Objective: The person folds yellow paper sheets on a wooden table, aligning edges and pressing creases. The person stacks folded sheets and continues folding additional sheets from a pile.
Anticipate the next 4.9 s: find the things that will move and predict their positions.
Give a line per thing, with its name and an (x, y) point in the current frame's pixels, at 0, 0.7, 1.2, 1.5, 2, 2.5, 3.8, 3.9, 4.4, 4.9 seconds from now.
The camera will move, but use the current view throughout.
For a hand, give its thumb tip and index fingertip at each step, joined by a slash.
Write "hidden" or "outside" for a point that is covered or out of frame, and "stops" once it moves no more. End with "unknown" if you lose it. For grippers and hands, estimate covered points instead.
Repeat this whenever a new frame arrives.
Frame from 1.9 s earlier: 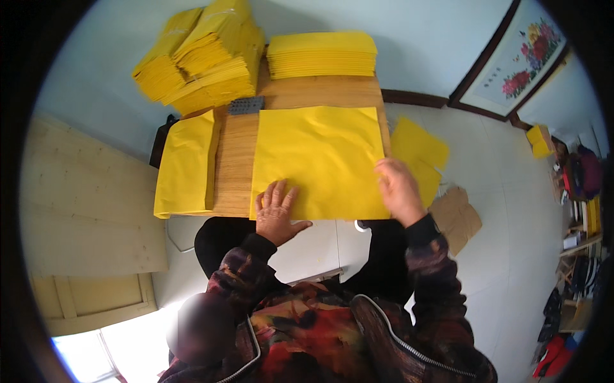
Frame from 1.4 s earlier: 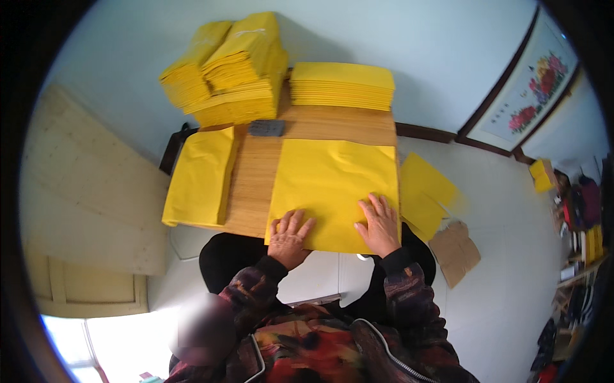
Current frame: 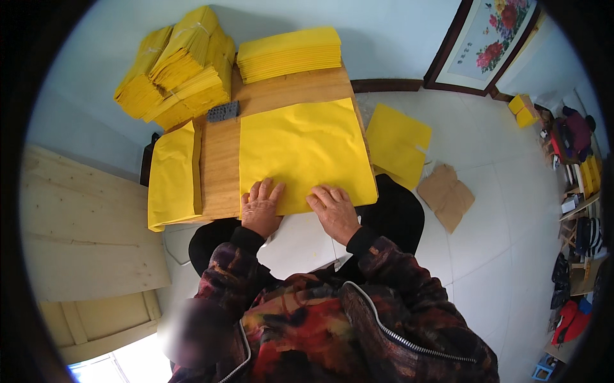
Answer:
yellow paper sheets: (303, 156) (301, 154) (299, 156) (301, 155) (303, 153) (301, 155) (302, 164) (302, 163) (303, 166) (301, 168)
left hand: (280, 213)/(281, 185) (298, 209)/(295, 189) (310, 214)/(296, 196) (308, 214)/(297, 198) (306, 210)/(301, 197) (308, 206)/(296, 193) (297, 215)/(293, 205) (297, 208)/(291, 197) (295, 204)/(286, 194) (292, 206)/(283, 191)
right hand: (319, 208)/(312, 198) (330, 199)/(328, 196) (325, 191)/(323, 190) (318, 192)/(318, 186) (311, 207)/(318, 195) (313, 201)/(318, 189) (315, 207)/(316, 190) (314, 208)/(316, 193) (314, 203)/(313, 191) (318, 197)/(314, 191)

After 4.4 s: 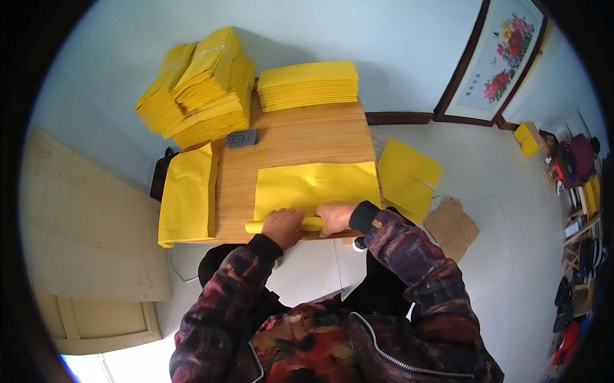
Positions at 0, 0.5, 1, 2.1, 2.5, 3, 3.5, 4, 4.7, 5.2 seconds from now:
yellow paper sheets: (316, 196) (313, 199) (310, 205) (306, 231) (296, 260) (298, 252) (299, 256) (297, 255) (277, 237) (281, 133)
left hand: (305, 233)/(297, 222) (302, 234)/(295, 220) (297, 237)/(290, 225) (282, 263)/(284, 248) (279, 271)/(282, 257) (278, 270)/(279, 257) (275, 273)/(276, 260) (275, 270)/(275, 259) (261, 245)/(263, 230) (299, 196)/(281, 160)
right hand: (324, 233)/(324, 221) (328, 227)/(324, 222) (322, 231)/(320, 225) (316, 240)/(314, 231) (320, 253)/(319, 245) (323, 260)/(320, 239) (325, 265)/(327, 249) (325, 266)/(324, 248) (301, 246)/(303, 231) (277, 202)/(278, 179)

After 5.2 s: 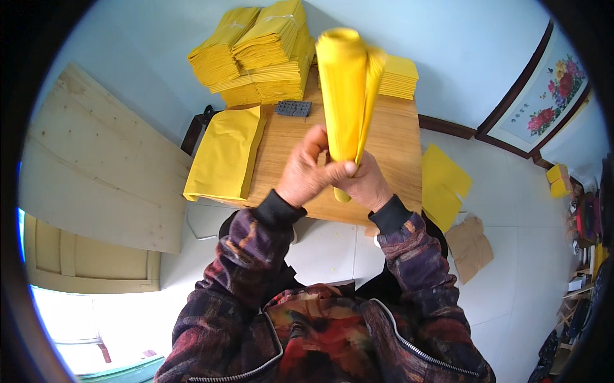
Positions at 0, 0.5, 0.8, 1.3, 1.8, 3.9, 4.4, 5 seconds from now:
yellow paper sheets: (345, 110) (348, 141) (351, 141) (344, 142) (308, 172) (353, 178) (355, 174) (360, 172)
left hand: (353, 174)/(340, 136) (365, 190)/(357, 172) (365, 190)/(358, 170) (365, 188)/(359, 172) (326, 204)/(334, 182) (344, 228)/(350, 211) (341, 230)/(340, 206) (335, 227)/(335, 203)
right hand: (325, 176)/(330, 154) (333, 192)/(336, 173) (334, 191)/(338, 174) (334, 194)/(338, 176) (339, 230)/(340, 222) (386, 130)/(385, 131) (388, 124)/(388, 125) (390, 125)/(390, 128)

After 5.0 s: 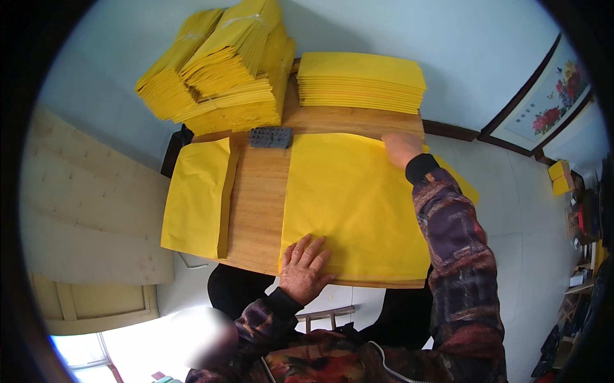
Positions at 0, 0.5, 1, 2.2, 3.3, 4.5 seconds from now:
left hand: (329, 277)/(327, 252) (323, 271)/(321, 248) (319, 258)/(313, 230) (301, 248)/(290, 221) (341, 291)/(349, 267) (285, 271)/(298, 255)
right hand: (390, 146)/(389, 148) (347, 207)/(345, 195) (360, 244)/(368, 216) (433, 245)/(435, 232) (399, 249)/(389, 242) (404, 293)/(405, 258)

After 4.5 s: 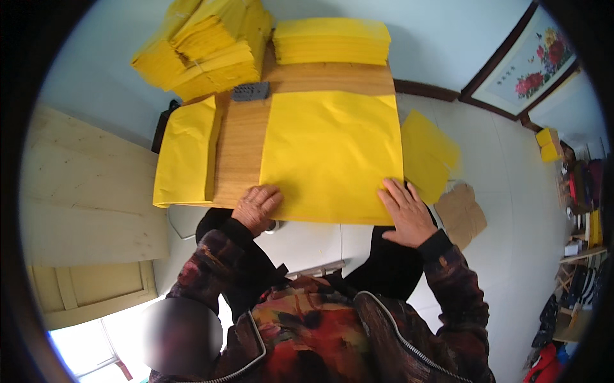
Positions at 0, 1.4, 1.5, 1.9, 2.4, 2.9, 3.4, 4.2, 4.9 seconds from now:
yellow paper sheets: (332, 156) (332, 169) (332, 170) (330, 175) (332, 154) (331, 157) stops
left hand: (269, 215)/(280, 196) (262, 211)/(266, 196) (262, 212)/(265, 198) (261, 212)/(264, 201) (256, 195)/(259, 194) (259, 185)/(255, 185) stops
right hand: (388, 230)/(383, 192) (398, 220)/(391, 205) (397, 223)/(391, 209) (393, 223)/(394, 214) (400, 202)/(403, 199) (398, 186)/(404, 189) (400, 190)/(408, 186) (399, 187)/(402, 189) (382, 190)/(396, 180)

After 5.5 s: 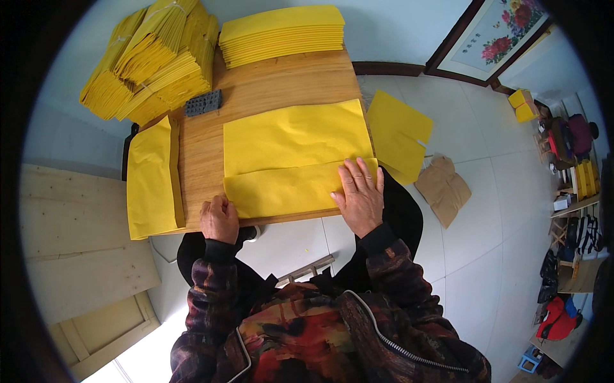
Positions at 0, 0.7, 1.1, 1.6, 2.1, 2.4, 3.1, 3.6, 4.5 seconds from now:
left hand: (229, 205)/(226, 207) (231, 205)/(228, 206) (233, 205)/(227, 197) (350, 195)/(327, 162) (269, 206)/(245, 179) (268, 205)/(245, 179) (273, 201)/(248, 177) (289, 196)/(262, 172) (247, 215)/(247, 194)
right hand: (334, 196)/(341, 168) (337, 195)/(345, 164) (334, 199)/(345, 162) (337, 193)/(345, 162) (297, 213)/(303, 178) (266, 226)/(266, 191) (360, 182)/(376, 151) (335, 211)/(341, 173) (324, 233)/(322, 203)

